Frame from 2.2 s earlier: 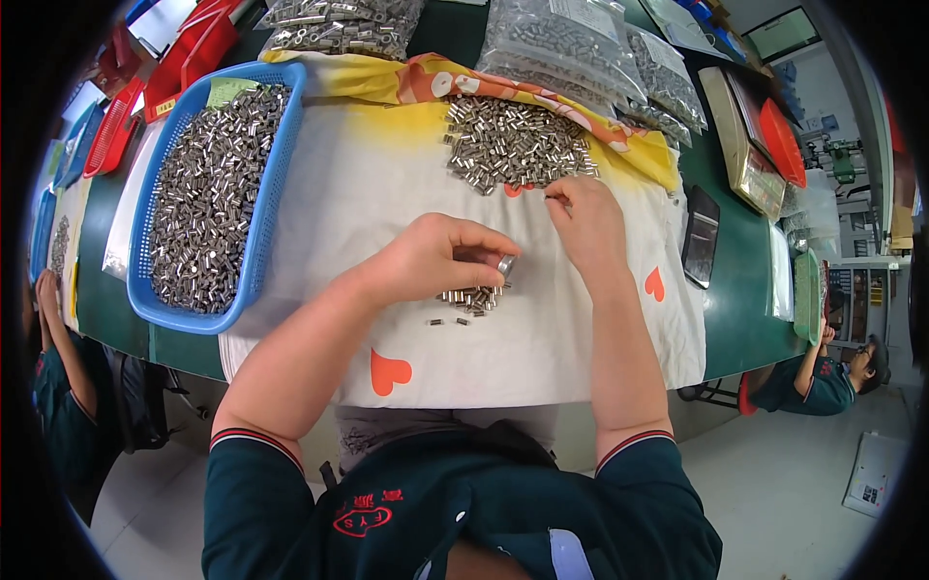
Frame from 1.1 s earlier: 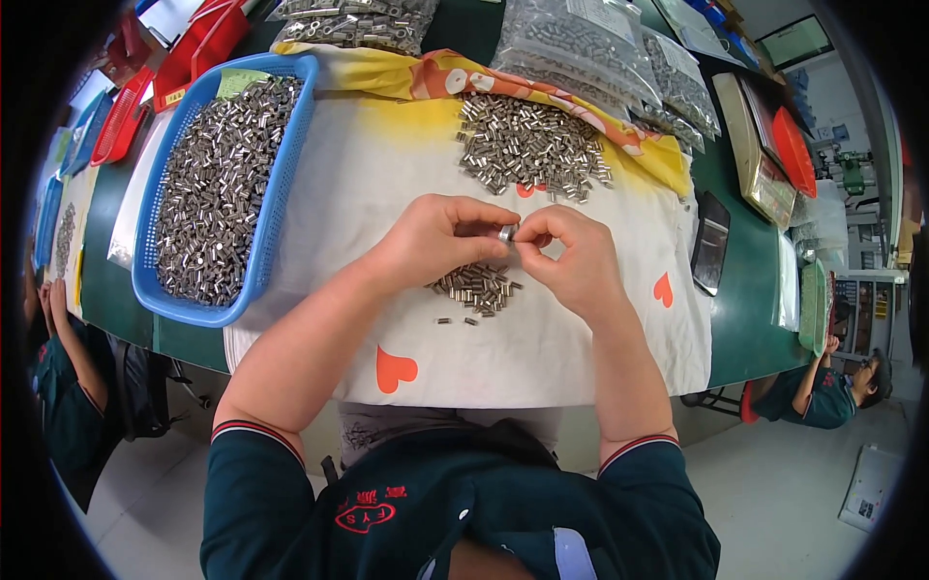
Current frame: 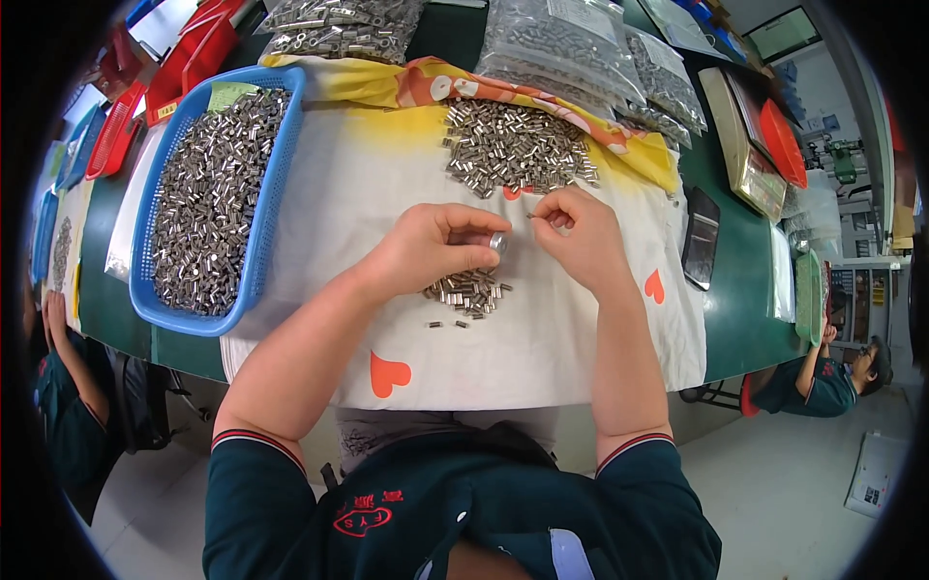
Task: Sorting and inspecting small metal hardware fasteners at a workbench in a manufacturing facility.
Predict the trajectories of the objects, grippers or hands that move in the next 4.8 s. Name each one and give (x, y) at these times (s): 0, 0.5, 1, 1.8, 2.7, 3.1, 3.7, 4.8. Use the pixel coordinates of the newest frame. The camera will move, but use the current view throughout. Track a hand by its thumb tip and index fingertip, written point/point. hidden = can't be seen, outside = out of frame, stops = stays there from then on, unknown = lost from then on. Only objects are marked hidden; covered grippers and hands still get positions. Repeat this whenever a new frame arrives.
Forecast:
round metal ring gauge: (496, 242) (503, 245) (498, 239) (509, 269) (497, 232) (496, 249) (494, 230) (497, 250)
small metal fastener: (531, 216) (510, 245) (505, 243) hidden hidden hidden hidden hidden
small metal fastener: hidden hidden hidden (548, 191) (503, 237) hidden hidden hidden
left hand: (491, 260)/(505, 233) (494, 260)/(503, 234) (492, 255)/(498, 230) (498, 287)/(513, 260) (490, 247)/(498, 219) (492, 265)/(501, 238) (491, 242)/(500, 215) (487, 265)/(501, 238)
right hand: (539, 225)/(542, 222) (522, 252)/(527, 249) (518, 250)/(523, 246) (557, 195)/(561, 190) (516, 238)/(515, 231) (523, 240)/(522, 227) (531, 227)/(527, 220) (558, 203)/(560, 199)

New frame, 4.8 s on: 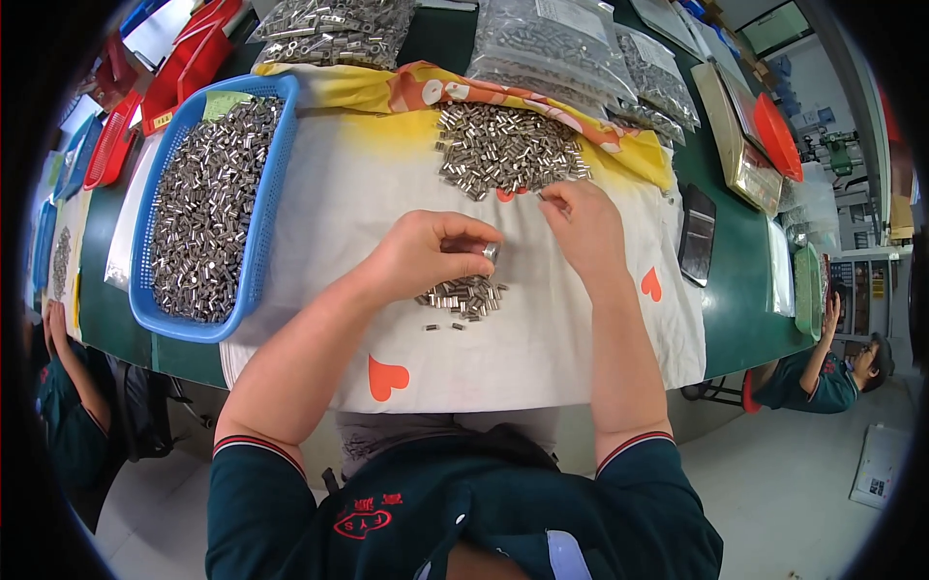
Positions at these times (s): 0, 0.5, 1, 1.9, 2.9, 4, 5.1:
round metal ring gauge: (491, 252) (484, 234) (489, 247) (485, 233) (491, 267) (484, 241) (485, 234)
small metal fastener: (540, 196) (493, 236) hidden hidden hidden hidden hidden
small metal fastener: hidden hidden hidden hidden (555, 204) (493, 245) hidden
left hand: (481, 267)/(494, 240) (480, 245)/(490, 219) (484, 263)/(492, 238) (479, 246)/(488, 220) (483, 282)/(494, 256) (479, 251)/(489, 229) (483, 245)/(491, 221)
right hand: (551, 204)/(553, 200) (506, 241)/(503, 233) (512, 241)/(513, 225) (503, 244)/(501, 233) (569, 213)/(565, 205) (504, 253)/(501, 245) (520, 227)/(518, 222)

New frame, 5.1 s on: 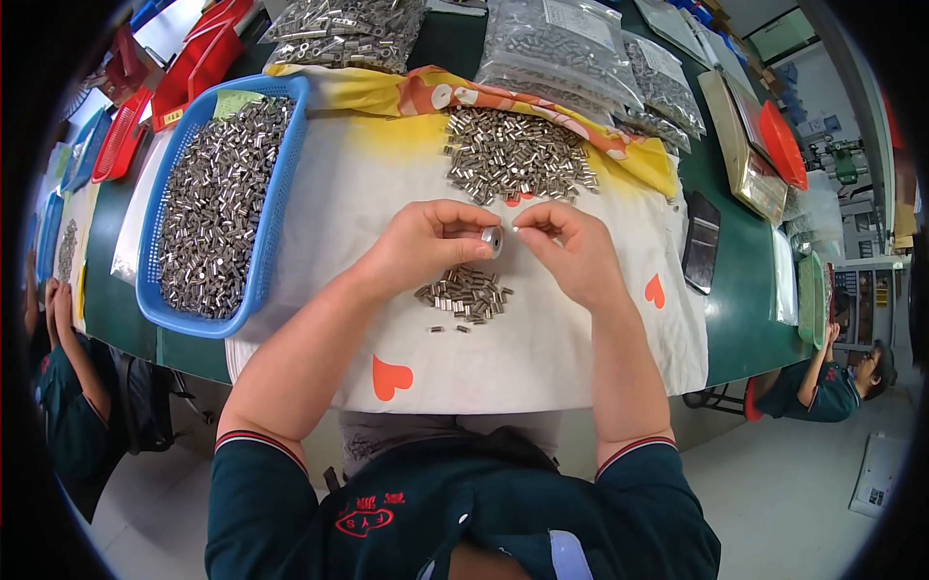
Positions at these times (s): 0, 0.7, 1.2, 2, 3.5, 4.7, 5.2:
round metal ring gauge: (492, 238) (491, 255) (499, 284) (485, 231) (489, 233) (489, 242) (489, 242)
small metal fastener: (515, 229) (501, 250) hidden hidden hidden hidden hidden
left hand: (489, 249)/(498, 225) (490, 268)/(498, 243) (490, 302)/(503, 274) (480, 241)/(490, 213) (484, 246)/(493, 220) (486, 252)/(492, 231) (486, 252)/(496, 231)
right hand: (526, 232)/(524, 226) (511, 257)/(513, 245) (472, 200)/(461, 187) (501, 242)/(502, 230) (511, 243)/(509, 237) (541, 231)/(540, 229) (505, 251)/(506, 242)

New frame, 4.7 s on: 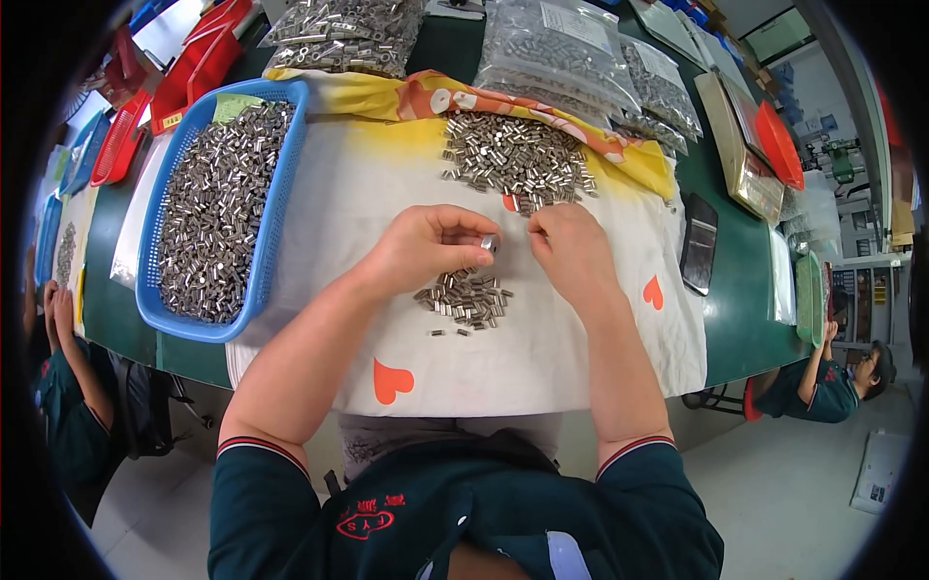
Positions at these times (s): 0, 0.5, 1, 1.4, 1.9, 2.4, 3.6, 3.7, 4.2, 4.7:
round metal ring gauge: (489, 244) (489, 244) (496, 268) (473, 245) (452, 196) (550, 238) (552, 256) stops
handful of small metal fasteners: (466, 297) (466, 297) (466, 297) (466, 297) (466, 297) (466, 297) (469, 318) (466, 314) (472, 319) (474, 328)
left hand: (487, 254)/(492, 233) (486, 254)/(496, 233) (487, 283)/(498, 257) (449, 233)/(480, 222) (429, 183)/(449, 169) (545, 258)/(552, 236) (480, 367)/(501, 372) (481, 365)/(500, 371) (482, 366)/(502, 376) (489, 365)/(520, 370)
right hand: (541, 233)/(540, 231) (505, 253)/(506, 244) (525, 247)/(529, 233) (516, 248)/(513, 237) (516, 234)/(514, 219) (552, 321)/(549, 309) (485, 332)/(493, 317) (480, 326)/(489, 310) (492, 334)/(505, 309) (490, 353)/(498, 346)

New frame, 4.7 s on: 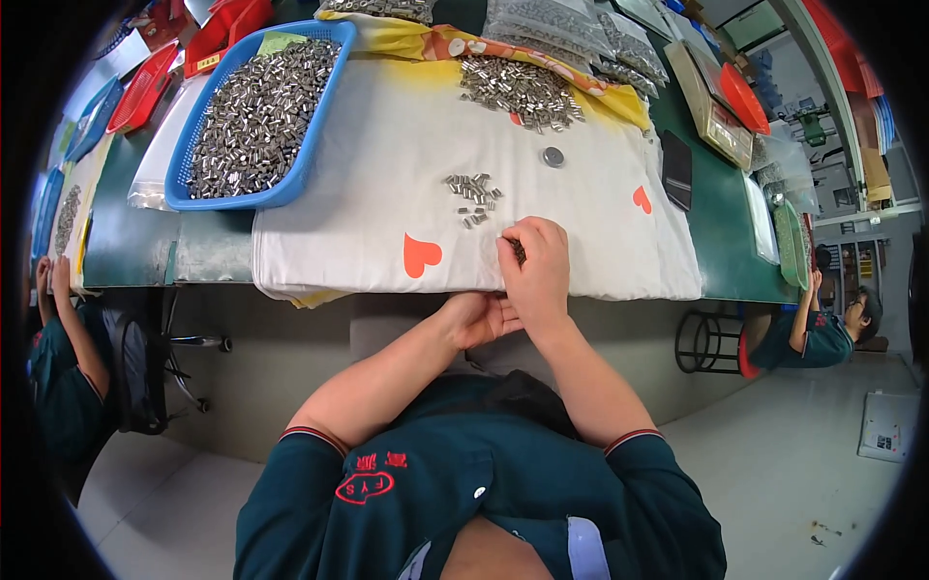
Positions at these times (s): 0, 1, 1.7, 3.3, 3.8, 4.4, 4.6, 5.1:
handful of small metal fasteners: (491, 215) (508, 307) (481, 306) (496, 300) (493, 301) (462, 334) (351, 239) hidden
left hand: (499, 273)/(528, 279) (511, 275)/(536, 278) (477, 268)/(503, 272) (492, 273)/(514, 275) (491, 279)/(524, 283) (460, 294)/(480, 304) (341, 184)/(360, 194) (256, 70)/(255, 74)
right hand: (505, 244)/(511, 237) (531, 296)/(530, 276) (449, 207)/(452, 191) (489, 281)/(494, 269) (489, 333)/(485, 322) (594, 265)/(590, 254) (590, 237)/(586, 228) (577, 235)/(573, 225)

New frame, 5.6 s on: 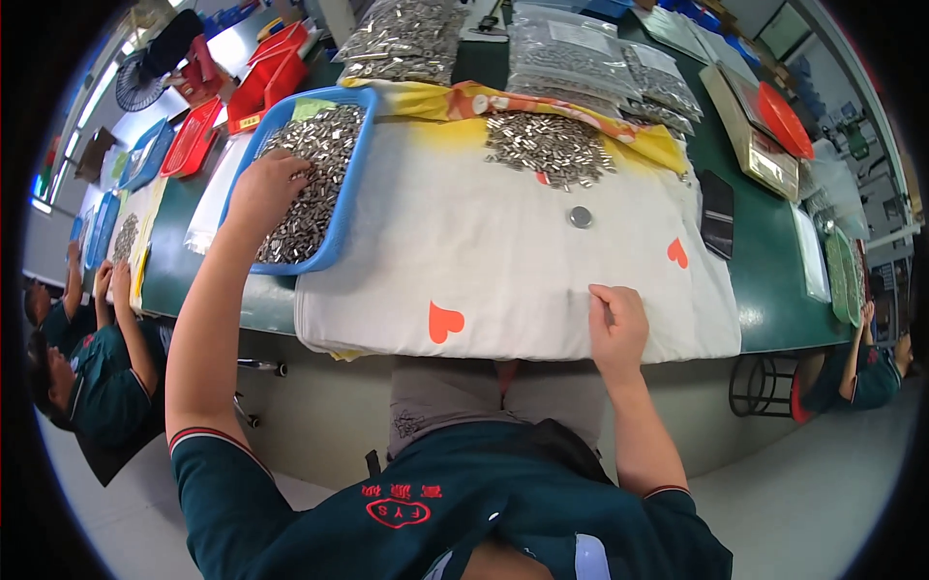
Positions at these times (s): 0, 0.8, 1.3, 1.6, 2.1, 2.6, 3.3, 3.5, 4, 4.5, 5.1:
round metal ring gauge: (581, 217) (574, 222) (565, 211) (544, 194) (530, 200) (530, 192) (538, 203) (537, 206) stops
small metal fastener: hidden hidden hidden hidden (582, 187) (564, 173) (544, 201) (542, 203) (543, 209) hidden hidden
small metal fastener: hidden hidden hidden hidden hidden hidden hidden hidden hidden (568, 195) (542, 211)
left hand: (307, 178)/(309, 165) (566, 231)/(572, 218) (563, 221)/(573, 210) (536, 189)/(543, 176) (519, 198)/(532, 184) (519, 190)/(535, 178) (531, 212)/(540, 191) (530, 212)/(539, 192) (530, 212)/(540, 197) (533, 208)/(544, 197) (531, 217)/(539, 202)
right hand: (600, 297)/(598, 290) (585, 308)/(586, 298) (585, 306)/(586, 298) (590, 304)/(588, 295) (592, 192)/(590, 188) (572, 180)/(566, 172) (553, 206)/(554, 198) (553, 207)/(553, 201) (551, 211)/(552, 204) (573, 201)/(579, 199) (553, 214)/(552, 207)

